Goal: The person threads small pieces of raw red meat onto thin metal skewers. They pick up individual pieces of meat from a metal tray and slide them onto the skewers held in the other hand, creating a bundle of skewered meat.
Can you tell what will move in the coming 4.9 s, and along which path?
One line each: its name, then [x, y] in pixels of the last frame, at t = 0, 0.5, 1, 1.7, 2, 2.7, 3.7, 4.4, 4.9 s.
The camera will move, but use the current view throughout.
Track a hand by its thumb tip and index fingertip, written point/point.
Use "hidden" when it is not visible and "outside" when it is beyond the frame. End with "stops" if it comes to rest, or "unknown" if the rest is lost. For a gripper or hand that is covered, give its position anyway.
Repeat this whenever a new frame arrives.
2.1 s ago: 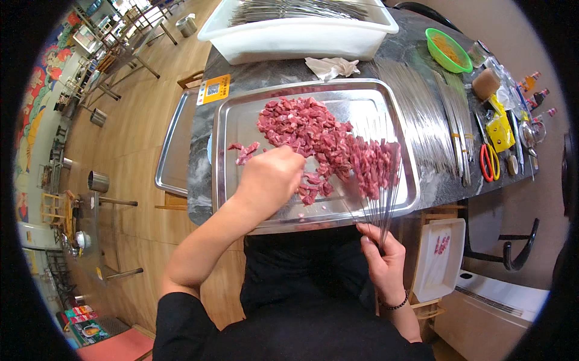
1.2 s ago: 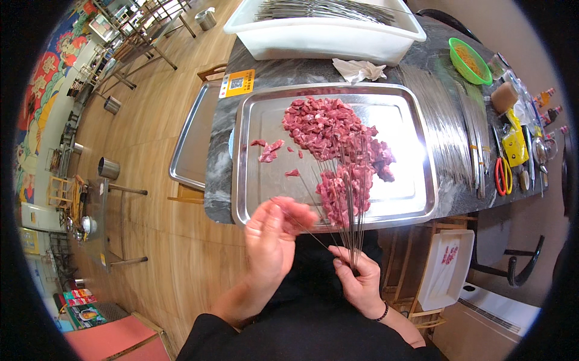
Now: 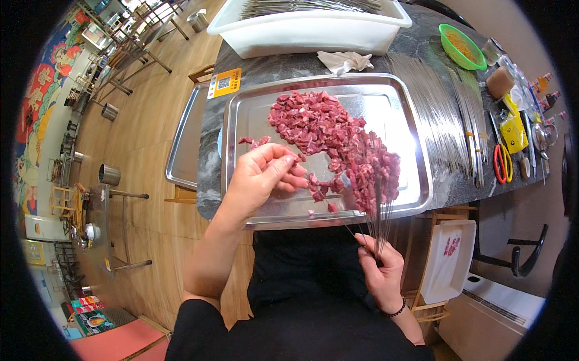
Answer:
bundle of metal skewers with meat: [375, 194] [364, 191] [348, 196] [391, 188] [373, 192] [360, 190] [383, 179] [351, 193] [346, 191]
small piece of raw meat: [332, 208] [319, 211] [307, 211] [351, 205] [334, 215] [322, 212] hidden hidden hidden
small piece of raw meat: [298, 159] [281, 167] [267, 180] [348, 194] [329, 206] [314, 203] hidden hidden hidden
small piece of raw meat: hidden hidden hidden hidden [294, 158] [281, 169] hidden hidden hidden
left hand: [289, 159]/[294, 160] [278, 170]/[283, 168] [258, 179]/[272, 177] [315, 167]/[313, 164] [288, 158]/[290, 155] [276, 167]/[287, 169] [299, 176]/[303, 166] [260, 162]/[263, 161] [259, 170]/[259, 169]
right hand: [362, 252]/[359, 235] [353, 250]/[348, 232] [336, 252]/[330, 236] [363, 245]/[361, 229] [359, 250]/[354, 233] [348, 248]/[344, 230] [362, 239]/[359, 225] [354, 254]/[347, 237] [346, 250]/[338, 234]

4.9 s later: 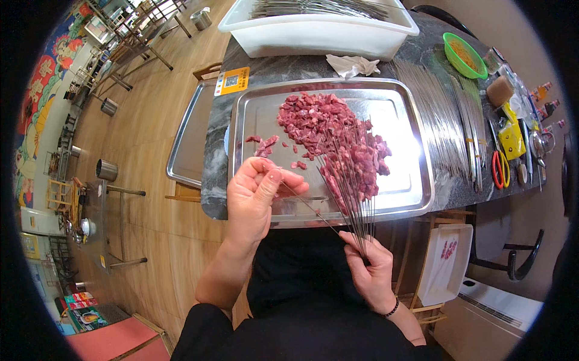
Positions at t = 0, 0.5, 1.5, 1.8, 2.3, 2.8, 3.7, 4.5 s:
bundle of metal skewers with meat: [353, 194] [350, 194] [380, 199] [377, 196] [405, 192] [374, 201] [359, 201] [379, 193]
small piece of raw meat: [274, 169] [274, 178] [328, 198] [321, 202] [323, 207] [326, 211] [310, 210] [337, 197]
left hand: [273, 170]/[272, 169] [275, 181]/[276, 180] [288, 166]/[307, 167] [281, 167]/[301, 173] [332, 185]/[328, 172] [287, 158]/[295, 157] [268, 172]/[272, 166] [301, 158]/[297, 152]
right hand: [351, 252]/[345, 236] [348, 252]/[341, 234] [378, 260]/[370, 241] [374, 257]/[366, 237] [382, 249]/[382, 232] [368, 262]/[363, 244] [355, 258]/[349, 242] [362, 250]/[360, 234]

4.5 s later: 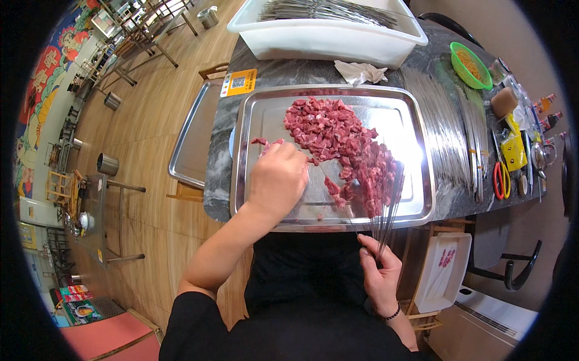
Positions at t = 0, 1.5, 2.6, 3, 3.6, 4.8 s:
bundle of metal skewers with meat: [382, 199] [360, 200] [383, 195] [371, 202] [374, 205] [388, 213]
small piece of raw meat: [340, 201] [317, 212] hidden hidden hidden hidden
small piece of raw meat: hidden hidden [273, 172] [276, 166] [303, 180] hidden
left hand: [305, 161]/[302, 155] [290, 177]/[298, 184] [271, 177]/[264, 171] [278, 167]/[275, 163] [299, 180]/[307, 179] [319, 197]/[325, 196]
right hand: [363, 254]/[361, 238] [351, 253]/[345, 237] [367, 255]/[365, 244] [363, 262]/[360, 248] [363, 263]/[360, 246] [371, 268]/[369, 252]

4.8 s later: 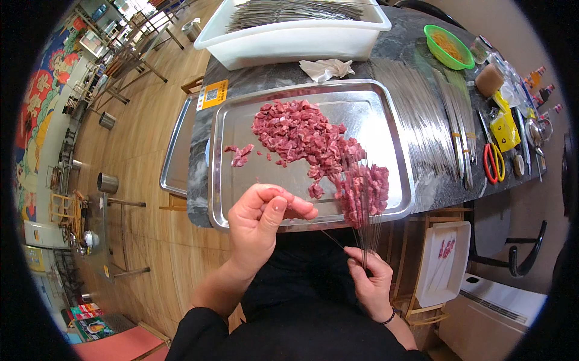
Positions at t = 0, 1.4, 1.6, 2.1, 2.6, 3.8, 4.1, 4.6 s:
bundle of metal skewers with meat: [365, 208] [356, 203] [355, 206] [348, 209] [354, 208] [354, 196] [357, 197] [348, 200]
small piece of raw meat: hidden [308, 210] [309, 219] [300, 216] [307, 219] [318, 216] [320, 218] [311, 222]
small piece of raw meat: hidden [272, 175] [266, 178] [269, 191] [286, 211] [314, 209] [313, 211] [305, 216]
small piece of raw meat: hidden hidden hidden hidden hidden [279, 170] [273, 173] [270, 185]
left hand: [275, 197]/[283, 196] [273, 176]/[285, 179] [265, 181]/[278, 186] [270, 197]/[282, 192] [270, 195]/[288, 196] [277, 178]/[293, 172] [266, 172]/[283, 170] [262, 183]/[278, 182]
right hand: [352, 265]/[348, 248] [351, 261]/[345, 244] [350, 263]/[345, 246] [339, 264]/[334, 249] [341, 264]/[338, 250] [344, 254]/[341, 238] [346, 255]/[341, 240] [339, 257]/[335, 243]

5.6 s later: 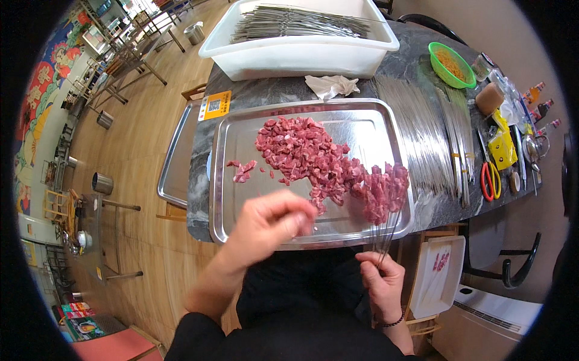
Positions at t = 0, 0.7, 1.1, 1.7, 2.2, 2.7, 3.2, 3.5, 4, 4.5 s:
bundle of metal skewers with meat: [384, 208] [407, 196] [396, 204] [368, 208] [354, 207] [350, 218] [385, 207] [354, 211] [334, 208] [319, 220]
pile of diced raw meat: [302, 153] [325, 169] [317, 168] stops
small piece of raw meat: hidden hidden hidden [285, 174] [283, 185] [271, 214] [343, 217] [312, 228] [298, 228] [277, 248]
small piece of raw meat: hidden hidden hidden hidden hidden hidden hidden [261, 173] [265, 193] [249, 233]
left hand: [300, 220]/[309, 216] [303, 228]/[320, 204] [312, 165]/[310, 158] [281, 177]/[289, 174] [278, 185]/[283, 184] [269, 221]/[273, 217] [272, 175]/[277, 161] [263, 177]/[269, 176] [258, 197]/[273, 196] [231, 222]/[251, 219]
right hand: [362, 265]/[359, 257] [380, 249]/[379, 236] [371, 259]/[371, 243] [353, 268]/[349, 250] [347, 265]/[342, 247] [335, 277]/[331, 261] [355, 265]/[355, 249] [340, 269]/[336, 253] [329, 267]/[324, 251] [310, 277]/[303, 261]

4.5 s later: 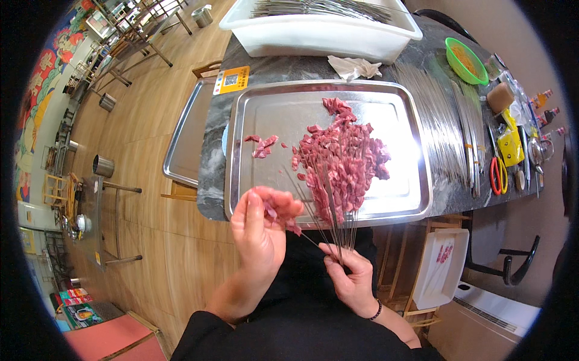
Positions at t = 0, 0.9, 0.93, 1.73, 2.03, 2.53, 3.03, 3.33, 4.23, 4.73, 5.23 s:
bundle of metal skewers with meat: [338, 200] [360, 193] [361, 193] [361, 197] [356, 200] [357, 195] [356, 191] [361, 190] [376, 198] [396, 189] [373, 195]
small piece of raw meat: [294, 228] [321, 214] [321, 215] [326, 216] [329, 225] [325, 224] [323, 219] [327, 221] hidden hidden hidden
small piece of raw meat: [270, 210] [314, 204] [314, 205] [317, 207] [317, 218] [315, 215] [313, 211] [318, 212] hidden hidden hidden
left hand: [251, 197]/[272, 195] [281, 168]/[288, 168] [281, 168]/[287, 169] [289, 171]/[294, 174] [292, 198]/[294, 200] [285, 191]/[288, 194] [288, 193]/[300, 190] [293, 192]/[305, 190] [317, 212]/[327, 206] [315, 149]/[316, 141] [284, 161]/[304, 163]
right hand: [327, 260]/[321, 243] [350, 255]/[345, 237] [350, 255]/[345, 237] [356, 255]/[351, 238] [364, 255]/[356, 239] [360, 255]/[351, 240] [352, 253]/[346, 236] [352, 254]/[347, 237] [361, 257]/[360, 242] [373, 248]/[372, 234] [364, 254]/[359, 235]

